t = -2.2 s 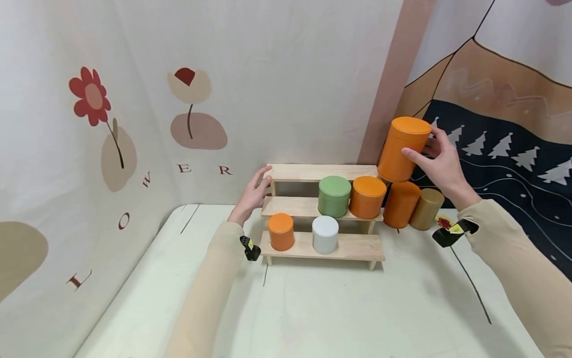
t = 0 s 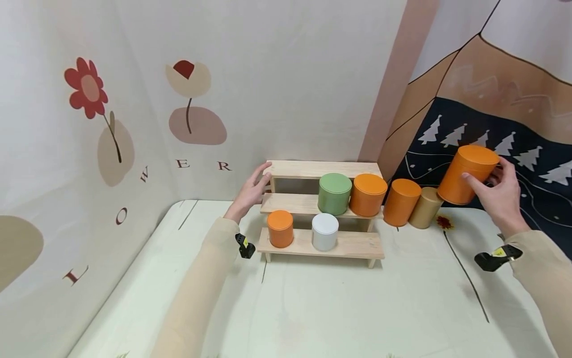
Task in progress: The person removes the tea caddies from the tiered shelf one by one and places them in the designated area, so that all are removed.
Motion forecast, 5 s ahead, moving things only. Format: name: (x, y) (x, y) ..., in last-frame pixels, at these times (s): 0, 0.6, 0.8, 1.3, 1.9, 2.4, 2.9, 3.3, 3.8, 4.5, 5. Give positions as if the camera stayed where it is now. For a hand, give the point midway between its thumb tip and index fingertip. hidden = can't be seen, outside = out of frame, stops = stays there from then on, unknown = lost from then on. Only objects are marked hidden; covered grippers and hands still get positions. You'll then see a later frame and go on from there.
tall orange tea caddy: (467, 175) (475, 178) (476, 181) (468, 190) (465, 200) (459, 204) (456, 204) stops
left hand: (263, 167) (262, 167) (262, 167) (262, 167) (261, 170) (263, 168) (263, 167) (262, 167) (257, 169) (247, 180) (251, 190)
right hand: (475, 163) (483, 168) (483, 171) (474, 182) (470, 190) (464, 196) (460, 199) (463, 198) (471, 182) (443, 168) (419, 169)

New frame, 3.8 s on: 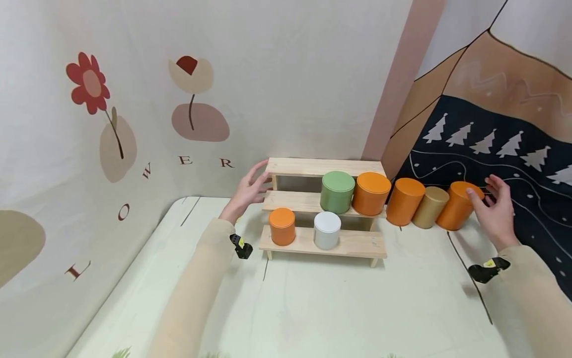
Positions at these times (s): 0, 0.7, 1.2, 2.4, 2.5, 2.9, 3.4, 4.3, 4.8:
medium orange tea caddy: (371, 194) (371, 194) (371, 194) (371, 194) (371, 194) (370, 193) (373, 196) (389, 201) (402, 202)
left hand: (260, 166) (250, 178) (253, 188) (266, 198) stops
right hand: (477, 182) (448, 168) (424, 169) (372, 183) (369, 183) (365, 183) (368, 186) (385, 191) (398, 193)

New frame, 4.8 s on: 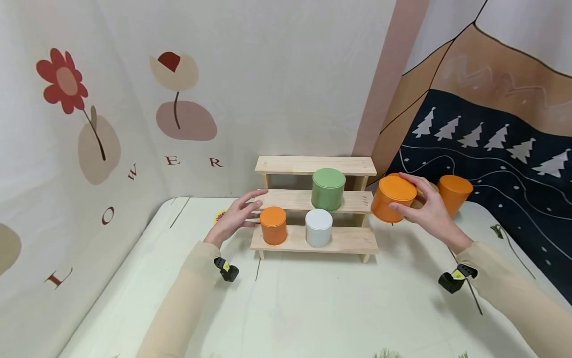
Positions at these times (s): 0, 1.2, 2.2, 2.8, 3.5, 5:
medium orange tea caddy: (393, 198) (410, 206) (404, 216) (402, 219) stops
right hand: (388, 188) (405, 197) (400, 207) (400, 210) (400, 212) (399, 194)

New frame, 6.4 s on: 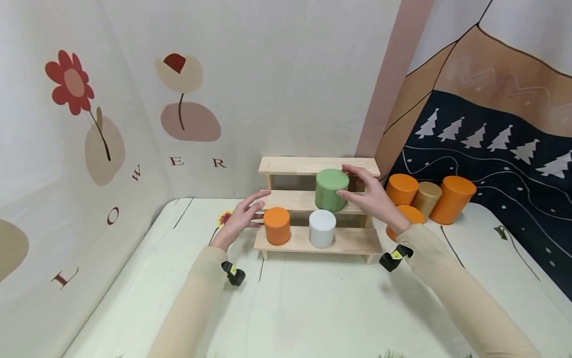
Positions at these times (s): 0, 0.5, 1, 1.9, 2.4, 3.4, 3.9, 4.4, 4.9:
green tea caddy: (332, 190) (331, 190) (335, 191) (361, 195) (374, 197) (403, 197) (416, 200) (431, 200) (444, 202)
right hand: (334, 179) (324, 178) (328, 180) (356, 184) (370, 186) (401, 186) (417, 187) (433, 189) (447, 190)

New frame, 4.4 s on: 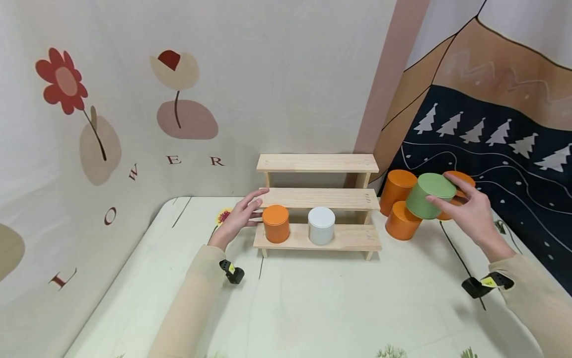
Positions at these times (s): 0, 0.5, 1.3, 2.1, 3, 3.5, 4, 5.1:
green tea caddy: (430, 196) (443, 198) (447, 208) (435, 219) stops
left hand: (257, 194) (257, 195) (257, 195) (256, 195) (255, 194) (252, 196) (240, 202) (245, 228)
right hand: (432, 185) (446, 186) (449, 197) (437, 208) (436, 208) (428, 200) (409, 201) (368, 204)

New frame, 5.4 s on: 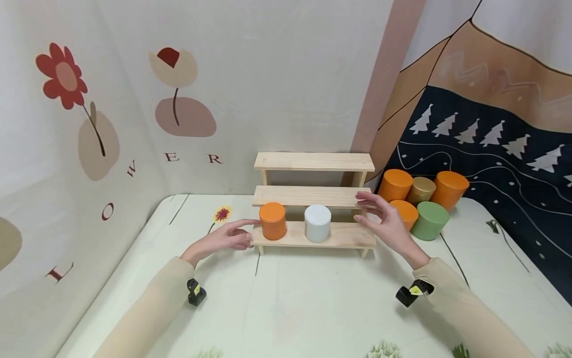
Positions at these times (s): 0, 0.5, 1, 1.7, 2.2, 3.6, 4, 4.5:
small white tea caddy: (317, 223) (317, 223) (317, 223) (317, 223) (321, 225) (352, 227) (360, 228) (371, 227)
right hand: (351, 206) (335, 210) (321, 214) (311, 217) (315, 219) (345, 220) (353, 221) (367, 220)

